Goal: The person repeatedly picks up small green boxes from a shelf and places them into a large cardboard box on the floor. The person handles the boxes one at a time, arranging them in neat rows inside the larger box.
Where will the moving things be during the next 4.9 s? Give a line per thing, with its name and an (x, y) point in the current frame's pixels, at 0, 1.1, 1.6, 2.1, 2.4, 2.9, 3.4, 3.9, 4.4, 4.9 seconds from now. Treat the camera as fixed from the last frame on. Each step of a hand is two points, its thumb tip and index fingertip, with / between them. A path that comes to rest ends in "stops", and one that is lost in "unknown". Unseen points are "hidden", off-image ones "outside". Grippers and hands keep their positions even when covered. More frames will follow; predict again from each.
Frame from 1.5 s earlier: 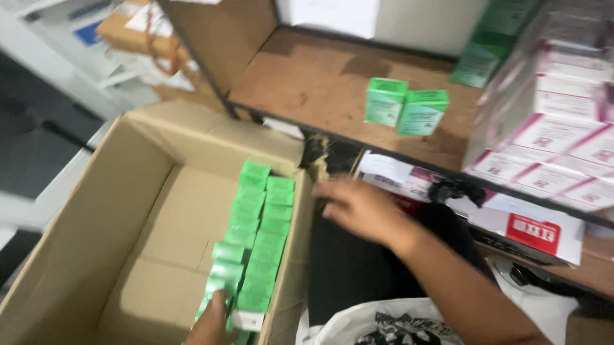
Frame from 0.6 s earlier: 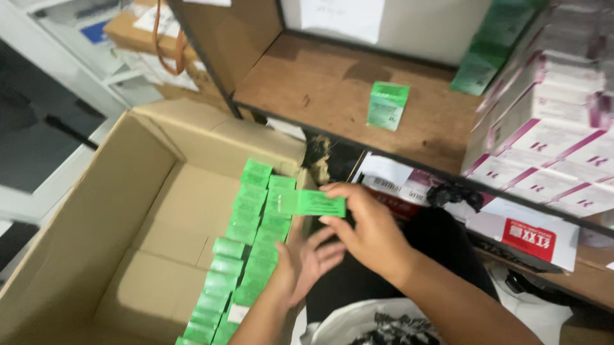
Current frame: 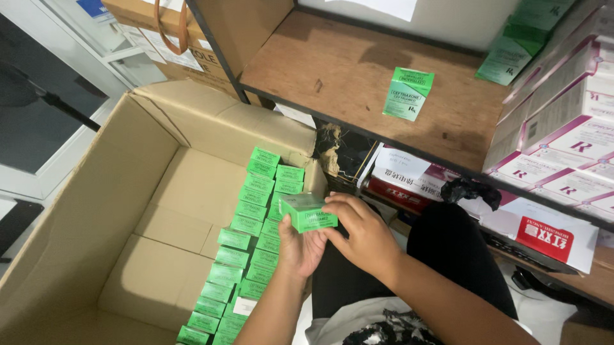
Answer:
small green medicine box: (308, 213) (315, 214) (314, 211) (311, 210) (312, 209) outside (243, 316) (247, 324) stops
small green medicine box with white end label: (245, 307) (245, 307) (245, 307) (245, 307) (245, 307) (245, 307) (245, 307) (242, 315) (222, 303) (212, 303)
left hand: (286, 214)/(313, 200) (292, 210)/(322, 198) (287, 208)/(318, 197) (283, 206)/(319, 198) (290, 219)/(316, 205) outside/(213, 316) (255, 312)/(229, 299) (255, 304)/(220, 278) (192, 290)/(216, 282) (197, 312)/(204, 302)
right hand: (325, 230)/(326, 208) (339, 215)/(337, 206) (325, 225)/(325, 218) (325, 235)/(316, 218) (327, 220)/(318, 209) (261, 330)/(249, 318) (301, 284)/(293, 276) (303, 285)/(296, 278) (263, 309)/(245, 256) (239, 314)/(211, 297)

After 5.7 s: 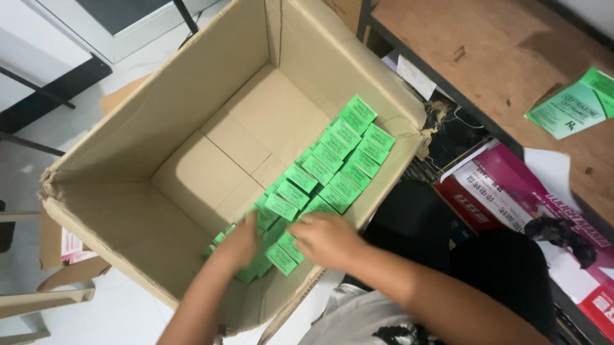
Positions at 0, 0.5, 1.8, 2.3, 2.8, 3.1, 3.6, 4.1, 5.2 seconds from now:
small green medicine box: (574, 105) (574, 105) (574, 105) (574, 105) (487, 107) (381, 176) (367, 184) stops
left hand: (257, 236)/(256, 206) (306, 180)/(301, 163) (311, 192)/(302, 164) (354, 187)/(352, 131) (379, 174)/(374, 150) (354, 170)/(388, 160) (344, 168)/(378, 170) (338, 167)/(372, 170) (337, 173)/(370, 172)
right hand: (297, 243)/(291, 232) (320, 242)/(314, 237) (321, 248)/(321, 243) (487, 147)/(492, 140) (509, 132)/(538, 118) (413, 205)/(419, 188) (398, 212)/(411, 208) (396, 228)/(407, 220) (398, 224)/(409, 216)

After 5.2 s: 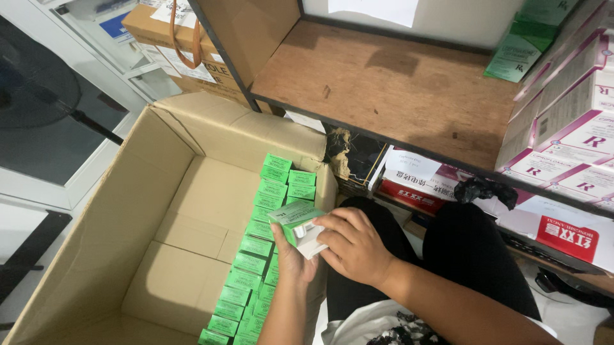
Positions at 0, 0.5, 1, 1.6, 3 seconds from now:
left hand: (270, 226)/(301, 210) (264, 230)/(297, 209) (263, 229)/(297, 210) (262, 232)/(290, 205) (270, 228)/(289, 202)
right hand: (322, 248)/(324, 238) (320, 253)/(315, 240) (313, 266)/(309, 245) (322, 240)/(315, 223) (323, 243)/(321, 238)

